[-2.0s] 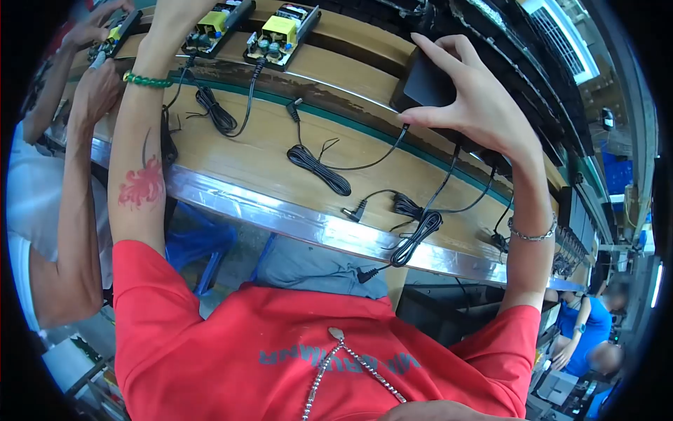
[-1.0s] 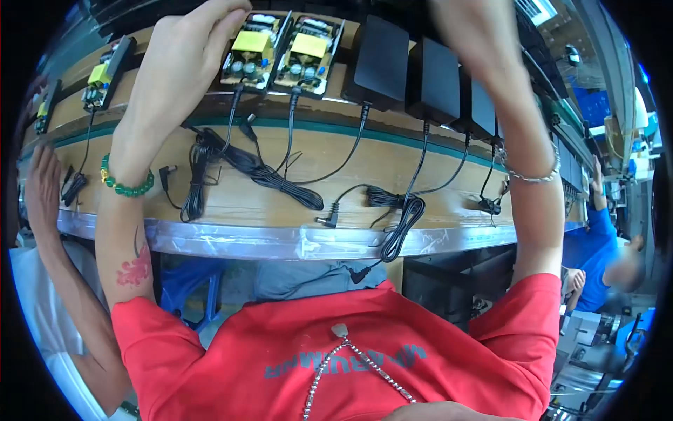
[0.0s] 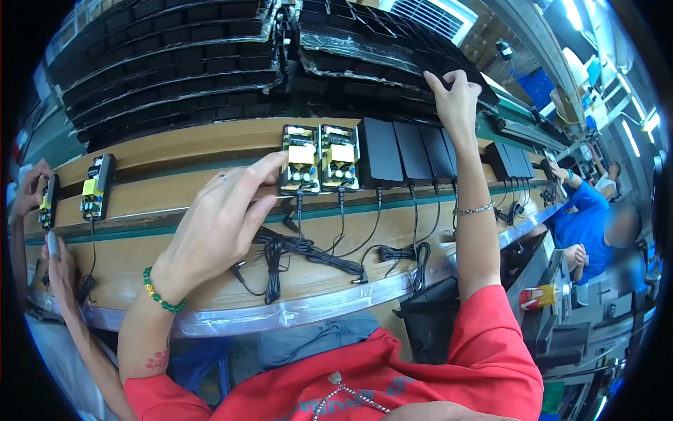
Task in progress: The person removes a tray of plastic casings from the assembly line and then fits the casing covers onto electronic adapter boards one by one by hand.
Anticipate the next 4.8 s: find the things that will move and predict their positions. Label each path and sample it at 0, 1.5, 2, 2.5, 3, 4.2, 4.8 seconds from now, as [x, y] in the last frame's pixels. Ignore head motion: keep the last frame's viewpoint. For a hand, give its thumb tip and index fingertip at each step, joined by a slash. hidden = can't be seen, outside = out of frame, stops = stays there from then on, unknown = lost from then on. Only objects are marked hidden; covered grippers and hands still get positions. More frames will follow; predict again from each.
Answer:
black plastic casing cover: hidden [335, 154] [351, 153] stops
black plastic casing cover: hidden hidden hidden [455, 84] hidden [312, 149] [314, 153]
left hand: [265, 202]/[280, 151] [251, 186]/[268, 149] [252, 190]/[268, 153] [247, 191]/[261, 155] [250, 187]/[267, 153] [239, 175]/[249, 150] [198, 148]/[200, 127]
right hand: [424, 76]/[447, 78] [340, 188]/[364, 127] [423, 65]/[452, 57] [452, 105]/[486, 89] [437, 84]/[405, 64] [313, 185]/[299, 107] [270, 158]/[272, 60]

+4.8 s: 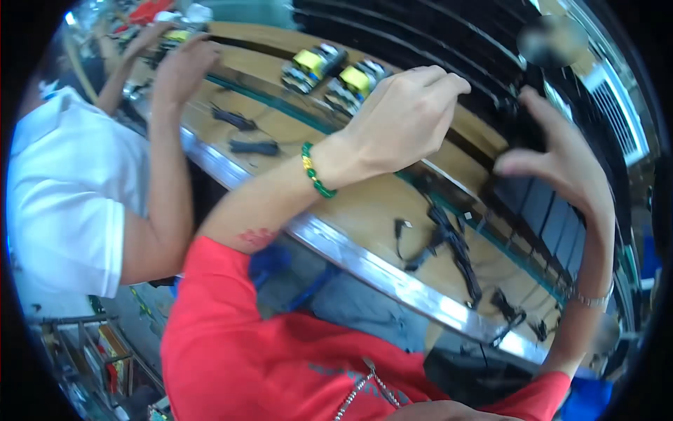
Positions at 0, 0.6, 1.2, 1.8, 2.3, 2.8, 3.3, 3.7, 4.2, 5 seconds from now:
adapter board with yellow transformer: [354, 84] [383, 93] [497, 168] [491, 165] hidden hidden hidden hidden hidden hidden
adapter board with yellow transformer: [312, 66] [358, 78] [470, 145] [460, 142] [456, 143] [455, 141] [451, 137] [451, 137] [451, 137] hidden
black plastic casing cover: hidden hidden hidden [596, 173] [495, 156] [494, 161] stops
black plastic casing cover: hidden hidden hidden hidden hidden hidden hidden [628, 216] [622, 207] [542, 143]
left hand: [452, 109]/[466, 96] [358, 48]/[337, 54] [452, 126]/[465, 109] [449, 123]/[460, 107] [443, 116]/[447, 99] [446, 121]/[450, 107] [432, 108]/[441, 92] [433, 117]/[447, 98] [433, 116]/[449, 100] [495, 75]/[520, 122]
right hand: [499, 164]/[531, 90] [612, 180]/[623, 181] [615, 212]/[621, 213] [598, 209]/[636, 185] [470, 192]/[504, 113] [470, 185]/[499, 119] [530, 87]/[565, 55] [622, 225]/[638, 231] [605, 214]/[632, 198] [596, 198]/[601, 99]

